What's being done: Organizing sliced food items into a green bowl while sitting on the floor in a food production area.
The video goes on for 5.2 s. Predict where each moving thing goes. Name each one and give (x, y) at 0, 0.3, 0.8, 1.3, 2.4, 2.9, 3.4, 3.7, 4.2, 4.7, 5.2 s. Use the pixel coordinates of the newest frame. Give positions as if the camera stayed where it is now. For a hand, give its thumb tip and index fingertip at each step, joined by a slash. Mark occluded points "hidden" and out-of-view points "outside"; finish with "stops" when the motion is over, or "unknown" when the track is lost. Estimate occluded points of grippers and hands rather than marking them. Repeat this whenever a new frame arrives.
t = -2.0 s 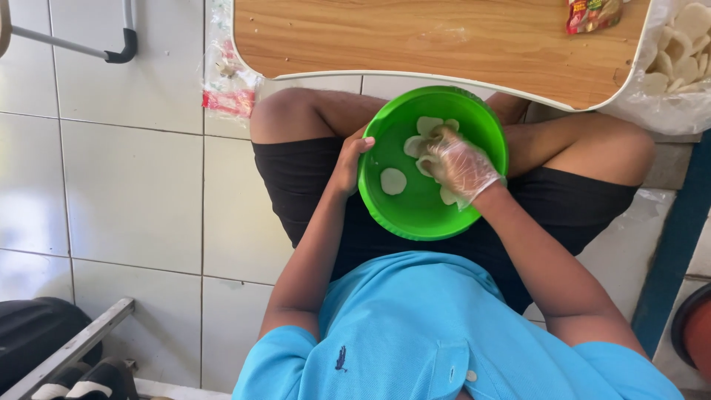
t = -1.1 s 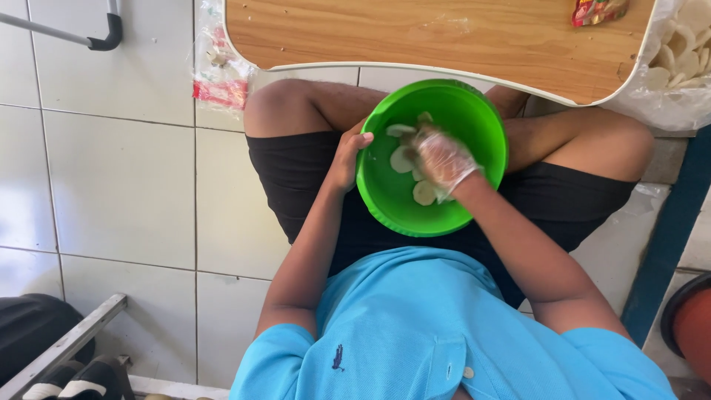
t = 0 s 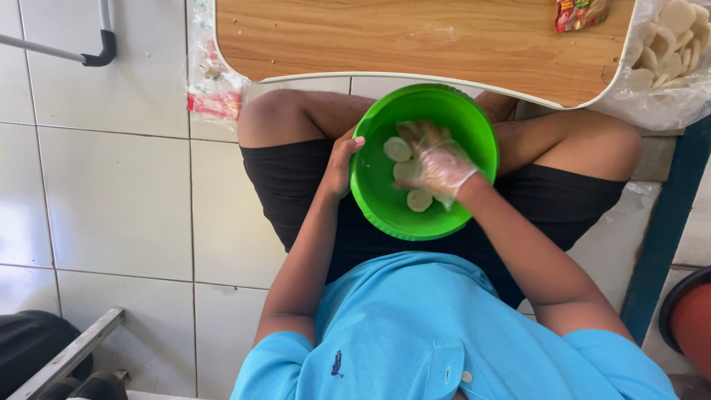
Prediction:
green plastic bowl: (423, 161) (424, 163) (423, 164) (424, 166) (424, 166) (424, 168) (422, 177) (444, 169) (452, 169) (458, 167) (469, 157)
bunch of round white food slices: (413, 169) (417, 177) (411, 171) (419, 162) (420, 167) (419, 163) (419, 179) (424, 166) (452, 182) (442, 172) (441, 166)
left hand: (373, 134)/(392, 122) (375, 138)/(392, 125) (375, 138)/(393, 124) (374, 144)/(393, 128) (375, 144)/(392, 127) (371, 153)/(388, 124) (363, 171)/(377, 133) (389, 160)/(408, 117) (404, 158)/(417, 117) (416, 154)/(433, 116) (402, 152)/(415, 108)
right hand: (390, 186)/(396, 130) (406, 151)/(402, 144) (405, 203)/(402, 153) (414, 137)/(416, 125) (420, 205)/(405, 151) (413, 149)/(419, 132) (430, 160)/(409, 142) (411, 216)/(416, 146) (457, 175)/(442, 142) (456, 187)/(456, 146) (451, 195)/(443, 153)

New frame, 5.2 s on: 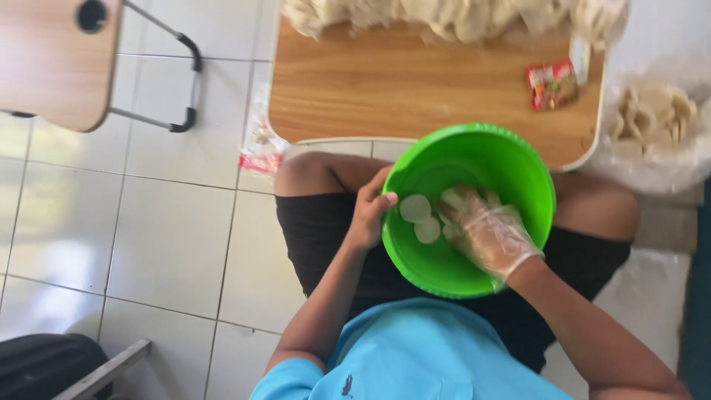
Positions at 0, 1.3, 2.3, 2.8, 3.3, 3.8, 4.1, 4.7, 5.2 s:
green plastic bowl: (468, 210) (470, 129) (452, 91) (458, 95) stops
bunch of round white food slices: (442, 217) (472, 149) (436, 126) (436, 126) (436, 126) (461, 107) (459, 111) (462, 116) (462, 116)
left hand: (397, 197)/(410, 165) (379, 143)/(389, 114) (348, 132)/(335, 102) (328, 180)/(329, 163) (373, 195)/(373, 183) (375, 195)/(377, 187) (374, 194)/(377, 186) (374, 194)/(377, 186) (278, 180)/(280, 169)
right hand: (447, 239)/(439, 203) (491, 135)/(490, 88) (521, 170)/(531, 150) (524, 194)/(527, 186) (439, 145)/(437, 85) (456, 107)/(448, 94) (470, 76)/(447, 75) (488, 59)/(477, 45) (660, 229)/(621, 213)

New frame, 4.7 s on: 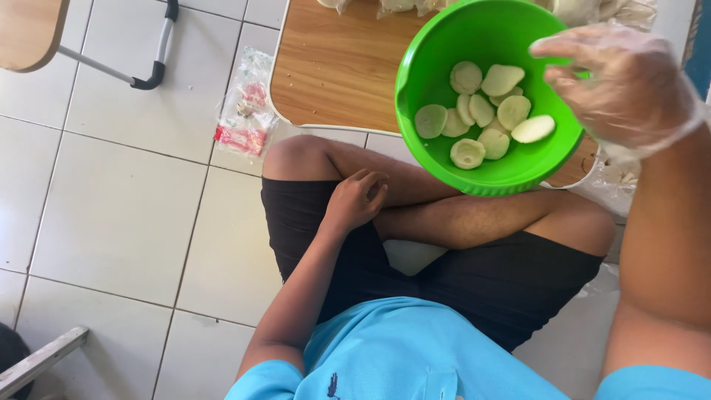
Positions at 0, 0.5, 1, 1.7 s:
left hand: (384, 188)/(386, 179) (282, 160)/(285, 148) (221, 146)/(217, 141) (245, 111)/(230, 109)
right hand: (549, 64)/(539, 47) (659, 253)/(619, 233) (483, 232)/(459, 216) (453, 217)/(437, 205)

